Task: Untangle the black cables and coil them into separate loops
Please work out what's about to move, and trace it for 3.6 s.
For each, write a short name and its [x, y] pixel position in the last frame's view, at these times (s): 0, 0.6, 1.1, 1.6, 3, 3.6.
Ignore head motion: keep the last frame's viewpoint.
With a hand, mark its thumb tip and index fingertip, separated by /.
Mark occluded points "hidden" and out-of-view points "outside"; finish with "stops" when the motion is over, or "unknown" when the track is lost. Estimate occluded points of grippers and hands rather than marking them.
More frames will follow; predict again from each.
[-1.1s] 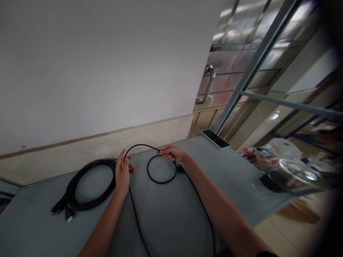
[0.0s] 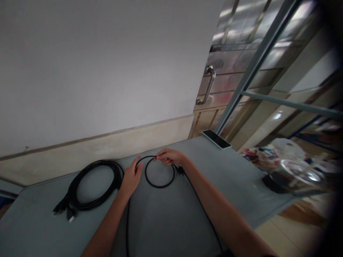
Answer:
thin black cable: [148, 156] [144, 151] [147, 148] [146, 141] [153, 141] [149, 145]
left hand: [142, 164]/[143, 158] [125, 158]/[128, 156] [120, 159]/[125, 159] [119, 159]/[124, 161] [135, 161]/[138, 161] [135, 161]/[135, 156]
right hand: [158, 158]/[155, 161] [160, 149]/[158, 148] [161, 144]/[162, 145] [162, 143]/[162, 146] [166, 145]/[164, 146] [160, 148]/[161, 151]

